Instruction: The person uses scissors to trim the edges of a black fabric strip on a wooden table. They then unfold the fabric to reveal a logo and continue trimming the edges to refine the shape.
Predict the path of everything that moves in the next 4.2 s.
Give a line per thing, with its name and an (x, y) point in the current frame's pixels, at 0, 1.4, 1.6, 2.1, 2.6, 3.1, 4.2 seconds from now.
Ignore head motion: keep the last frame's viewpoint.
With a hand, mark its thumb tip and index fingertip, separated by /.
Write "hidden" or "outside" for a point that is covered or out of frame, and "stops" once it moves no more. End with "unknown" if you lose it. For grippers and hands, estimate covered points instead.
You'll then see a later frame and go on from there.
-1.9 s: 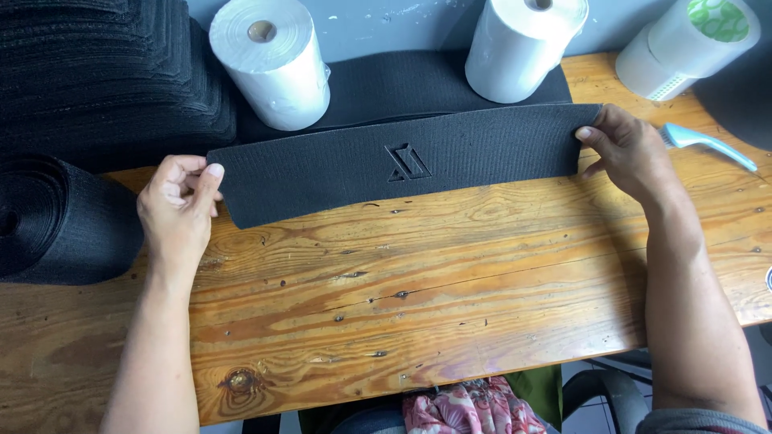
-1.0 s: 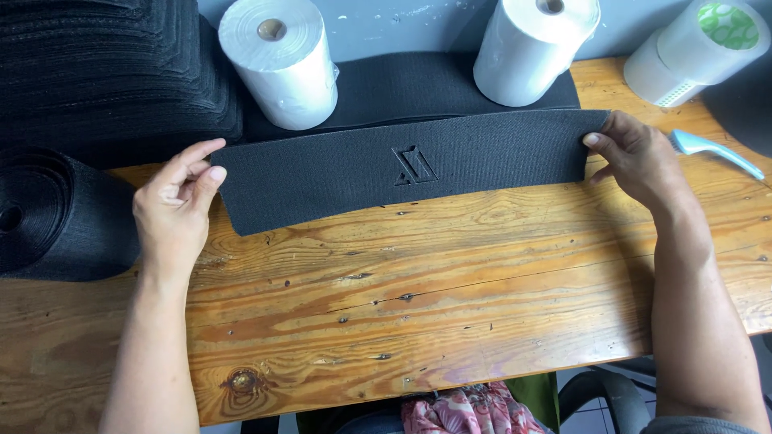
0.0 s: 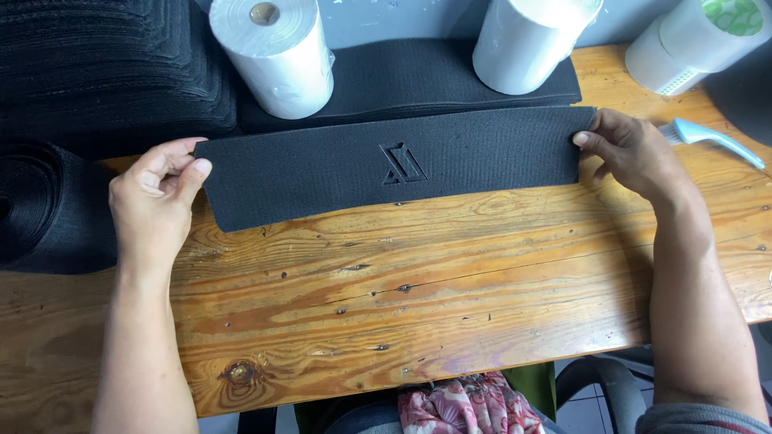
black fabric strip with logo: (401, 162) (393, 171) (393, 171) (392, 174) (390, 179) (401, 162) (402, 163)
left hand: (202, 163)/(200, 140) (194, 164)/(187, 143) (194, 165)/(188, 143) (194, 165)/(187, 145) (198, 173)/(196, 169) (203, 163)/(195, 156) (201, 162)/(194, 156)
right hand: (573, 137)/(583, 149) (567, 152)/(580, 162) (567, 153)/(580, 163) (566, 155)/(580, 164) (564, 156)/(578, 167) (576, 139)/(586, 148) (577, 146)/(595, 150)

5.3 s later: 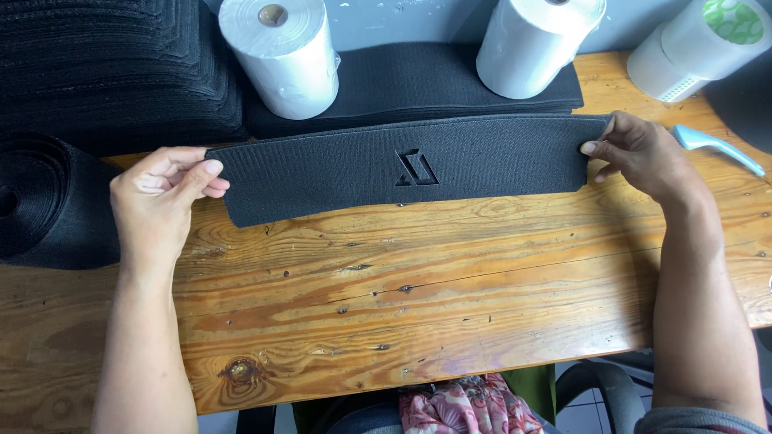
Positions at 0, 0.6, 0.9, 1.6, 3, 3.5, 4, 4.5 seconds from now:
black fabric strip with logo: (413, 164) (398, 177) (392, 195) (386, 203) (423, 181) (432, 182) (437, 187) (442, 165)
left hand: (216, 163)/(209, 158) (206, 171)/(201, 169) (209, 195)/(205, 203) (206, 202)/(200, 211) (331, 204)/(341, 161) (273, 215)/(259, 177) (277, 223)/(270, 180) (269, 185)/(260, 175)
right hand: (584, 149)/(602, 151) (572, 157)/(592, 162) (562, 169)/(579, 172) (553, 172)/(569, 179) (584, 150)/(607, 162) (592, 148)/(615, 162) (596, 147)/(619, 162) (610, 138)/(624, 149)

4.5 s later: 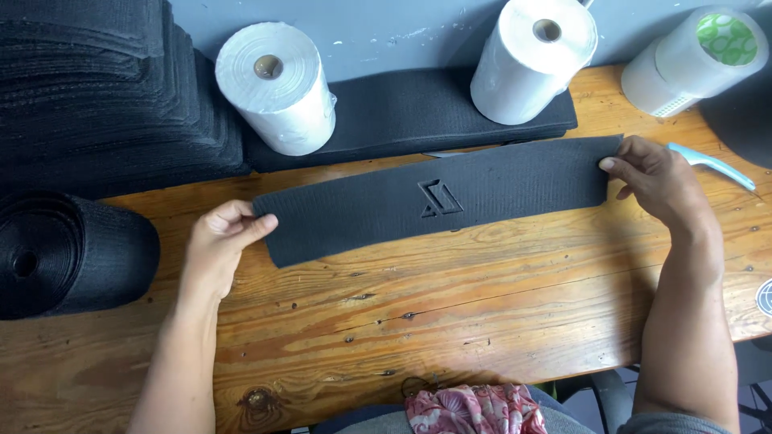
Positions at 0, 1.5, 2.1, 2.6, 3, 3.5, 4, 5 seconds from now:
black fabric strip with logo: (440, 197) (437, 194) (439, 195) (438, 193) (405, 205) (374, 226) (358, 245) (290, 272)
left hand: (273, 223)/(265, 214) (264, 218)/(245, 222) (265, 219)/(251, 221) (265, 217)/(247, 225) (236, 220)/(221, 223) (201, 247)/(191, 248) (192, 271)/(171, 275) (419, 203)/(408, 210)
right hand: (603, 162)/(618, 173) (602, 167)/(613, 174) (601, 168)/(621, 177) (600, 169)/(621, 178) (573, 181)/(593, 190) (542, 190)/(569, 198) (525, 202)/(550, 212) (452, 222)/(464, 225)

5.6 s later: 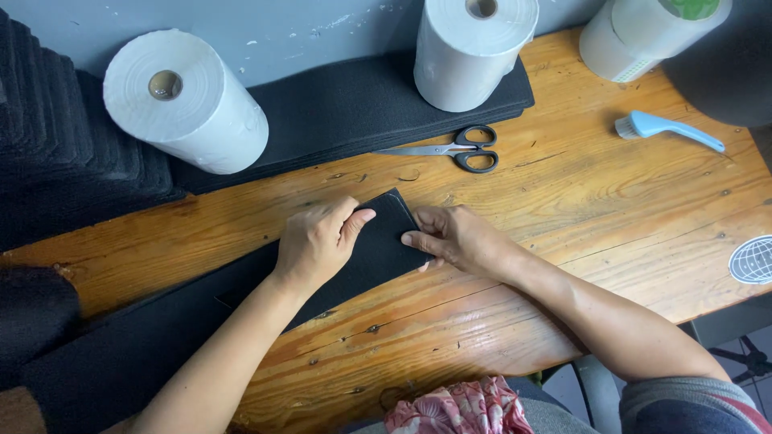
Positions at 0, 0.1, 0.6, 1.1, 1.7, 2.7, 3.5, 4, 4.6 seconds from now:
black fabric strip with logo: (235, 306) (233, 309) (219, 307) (218, 305) (214, 307) (215, 310) (211, 307) (210, 302) (216, 297)
left hand: (371, 215)/(353, 217) (366, 213)/(350, 218) (349, 212)/(331, 222) (347, 212)/(319, 225) (346, 210)/(325, 216) (340, 212)/(324, 220) stops
right hand: (407, 242)/(424, 249) (404, 243)/(423, 252) (391, 240)/(397, 250) (387, 244)/(393, 253) (390, 240)/(396, 250) (394, 239)/(391, 244) (395, 246)/(404, 258) (401, 245)/(410, 259) (402, 248)/(416, 258)

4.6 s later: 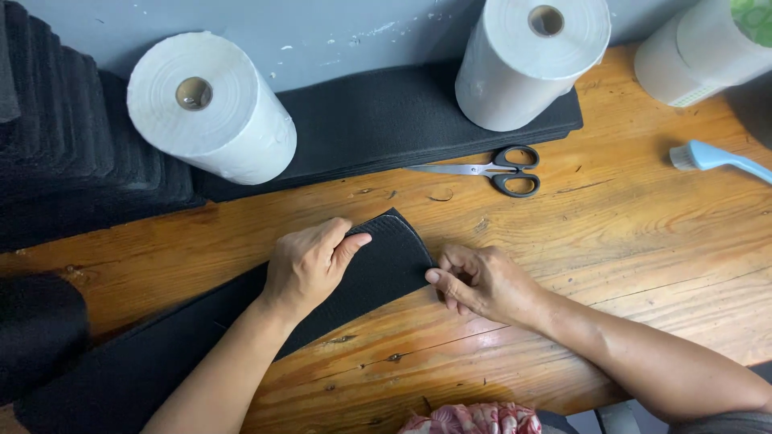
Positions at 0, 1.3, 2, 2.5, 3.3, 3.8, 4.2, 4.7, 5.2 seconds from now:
black fabric strip with logo: (232, 323) (225, 350) stops
right hand: (431, 277)/(444, 289) (451, 230)/(453, 221) (454, 229)/(468, 220) (427, 264)/(438, 261) (420, 262)/(425, 259) (420, 262)/(427, 261) (421, 262)/(426, 260) (425, 256)/(426, 254) (502, 204)/(499, 189)

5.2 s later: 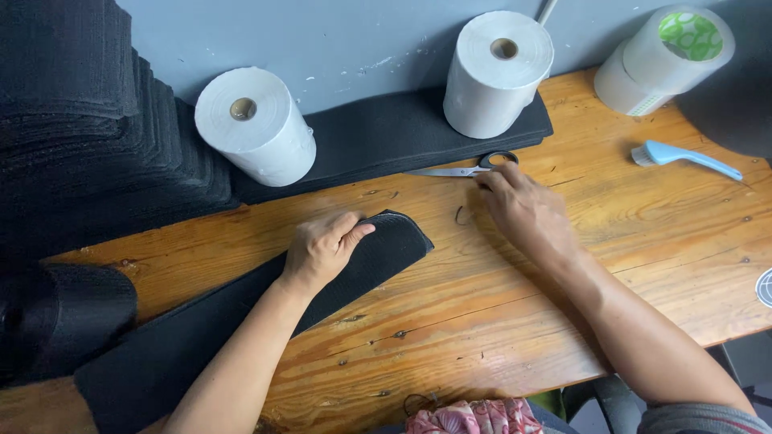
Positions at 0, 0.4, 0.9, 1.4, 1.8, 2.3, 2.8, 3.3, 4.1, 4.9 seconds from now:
black-handled scissors: (475, 171) (473, 178) (475, 185) (471, 186) (469, 184) (435, 235) (433, 244) stops
left hand: (370, 227)/(361, 225) (365, 222)/(355, 221) (356, 217)/(346, 219) (355, 214)/(337, 223) (351, 211)/(338, 216) (347, 209)/(338, 212) stops
right hand: (486, 194)/(483, 182) (496, 186)/(492, 180) (503, 205)/(501, 188) (500, 209)/(508, 179) (493, 203)/(490, 191) (440, 268)/(438, 255) (434, 275)/(439, 276) (428, 282)/(442, 287) (432, 286)/(446, 273) (435, 287)/(456, 269)

